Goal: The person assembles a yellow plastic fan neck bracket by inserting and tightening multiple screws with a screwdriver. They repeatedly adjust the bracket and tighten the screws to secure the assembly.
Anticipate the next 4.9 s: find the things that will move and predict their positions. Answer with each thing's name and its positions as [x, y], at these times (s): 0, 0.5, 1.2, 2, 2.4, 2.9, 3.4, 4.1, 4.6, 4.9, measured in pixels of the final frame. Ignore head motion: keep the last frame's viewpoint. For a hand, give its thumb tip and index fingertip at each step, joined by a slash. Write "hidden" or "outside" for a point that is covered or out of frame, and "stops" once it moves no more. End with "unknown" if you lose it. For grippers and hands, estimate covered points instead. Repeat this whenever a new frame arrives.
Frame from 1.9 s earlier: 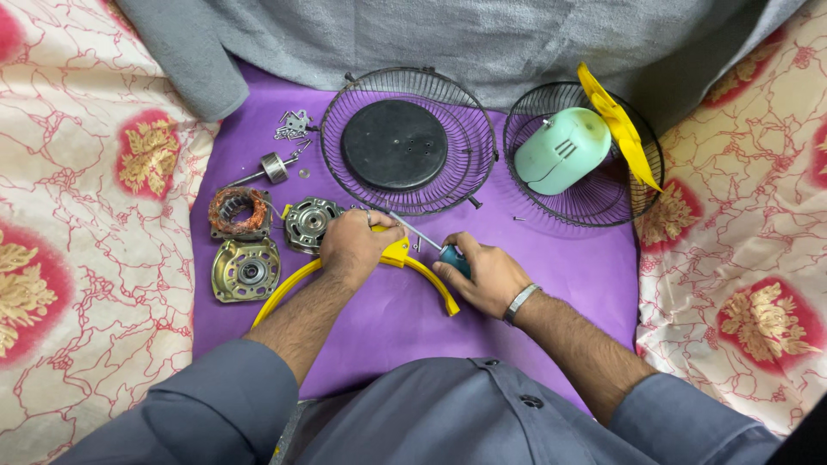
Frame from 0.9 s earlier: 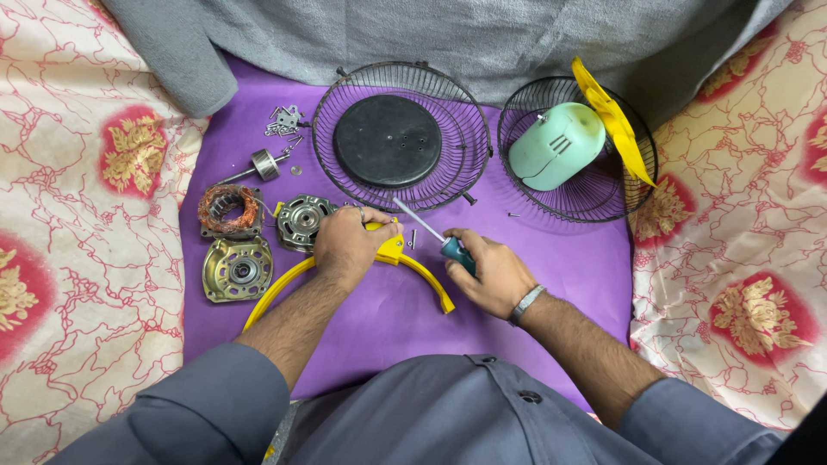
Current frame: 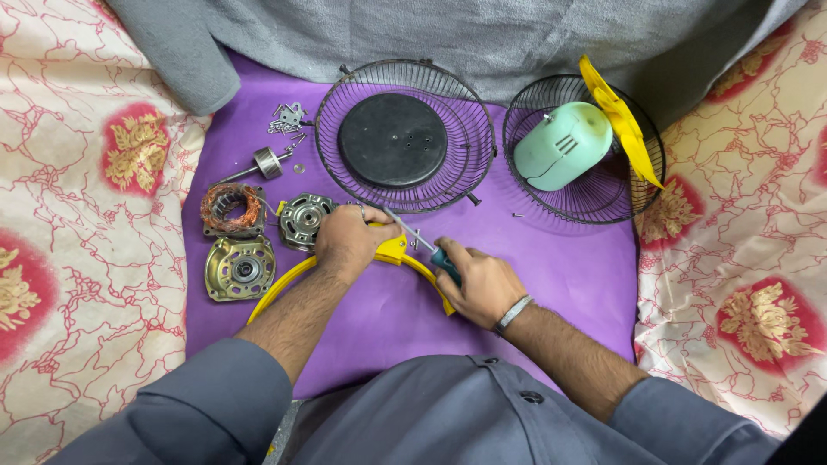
yellow curved plastic fan bracket: [390, 249] [388, 252] [389, 239] [395, 241] [395, 238] [354, 178] [365, 195] stops
teal-handled screwdriver: [437, 256] [445, 250] [477, 264] [481, 265] [487, 267] [454, 232] [457, 235] stops
left hand: [403, 231]/[392, 226] [402, 233]/[389, 229] [418, 243]/[394, 218] [413, 246]/[392, 213] [396, 256]/[395, 217] [344, 179]/[349, 168] [357, 195]/[362, 185] [362, 201]/[364, 182] stops
right hand: [439, 268]/[440, 237] [447, 269]/[449, 238] [480, 283]/[480, 251] [487, 285]/[485, 254] [493, 285]/[490, 257] [474, 255]/[453, 244] [474, 246]/[459, 244] [479, 248]/[464, 246] [482, 252]/[466, 244] [482, 251]/[467, 236]

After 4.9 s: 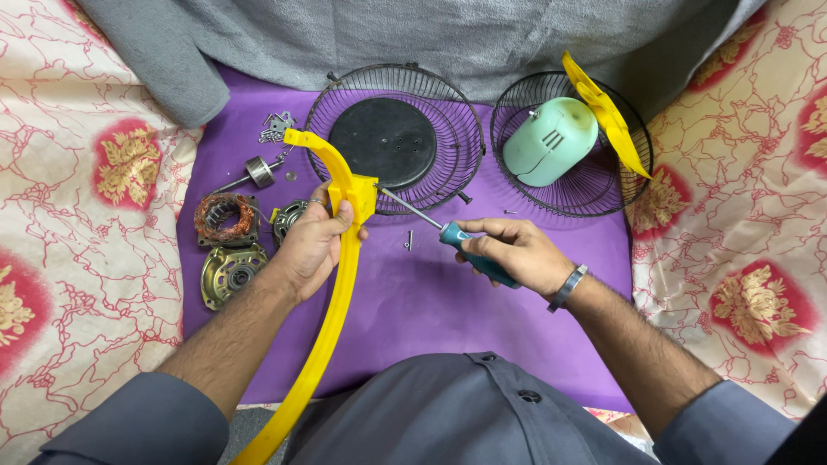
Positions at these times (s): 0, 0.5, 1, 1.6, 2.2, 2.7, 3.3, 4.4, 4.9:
yellow curved plastic fan bracket: [357, 200] [363, 209] [381, 240] [381, 246] [380, 240] [388, 252] [390, 256] [363, 235] [356, 236]
teal-handled screwdriver: [451, 234] [462, 228] [468, 227] [472, 259] [473, 272] [480, 258] [489, 240] [472, 251] [446, 246]
left hand: [351, 203]/[352, 183] [366, 218]/[363, 192] [376, 263]/[384, 215] [376, 273]/[381, 224] [391, 265]/[384, 220] [391, 239]/[390, 205] [393, 241]/[388, 211] [373, 238]/[371, 224] [365, 234]/[363, 230]
right hand: [471, 246]/[456, 232] [477, 257]/[469, 229] [509, 241]/[492, 220] [479, 284]/[484, 267] [475, 294]/[488, 273] [422, 227]/[408, 224] [416, 242]/[405, 241] [491, 277]/[499, 258] [468, 276]/[472, 249]

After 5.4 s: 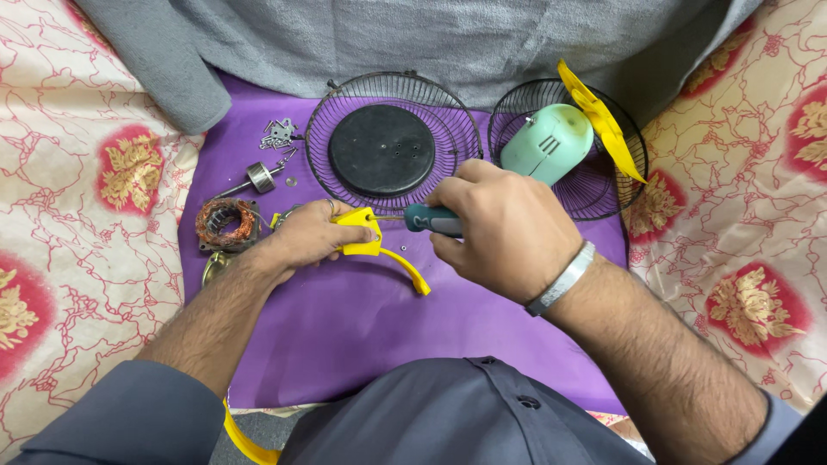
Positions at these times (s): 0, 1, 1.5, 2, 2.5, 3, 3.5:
yellow curved plastic fan bracket: [359, 235] [343, 249] [360, 252] [344, 254] [349, 255] [366, 257] [388, 263]
teal-handled screwdriver: [417, 218] [489, 268] [488, 261] [488, 254] stops
silver screw: hidden [352, 221] [352, 221] [364, 227] [376, 233] [389, 240] hidden
left hand: [368, 236]/[363, 226] [365, 249]/[351, 246] [379, 257]/[352, 235] [365, 264]/[335, 240] [371, 266]/[340, 240] [391, 271]/[365, 242] [411, 273]/[382, 246]
right hand: [436, 241]/[436, 211] [502, 287]/[509, 266] [383, 233]/[377, 224] [354, 227]/[352, 223] [360, 231]/[372, 231] [400, 227]/[401, 234] [406, 243]/[404, 242]

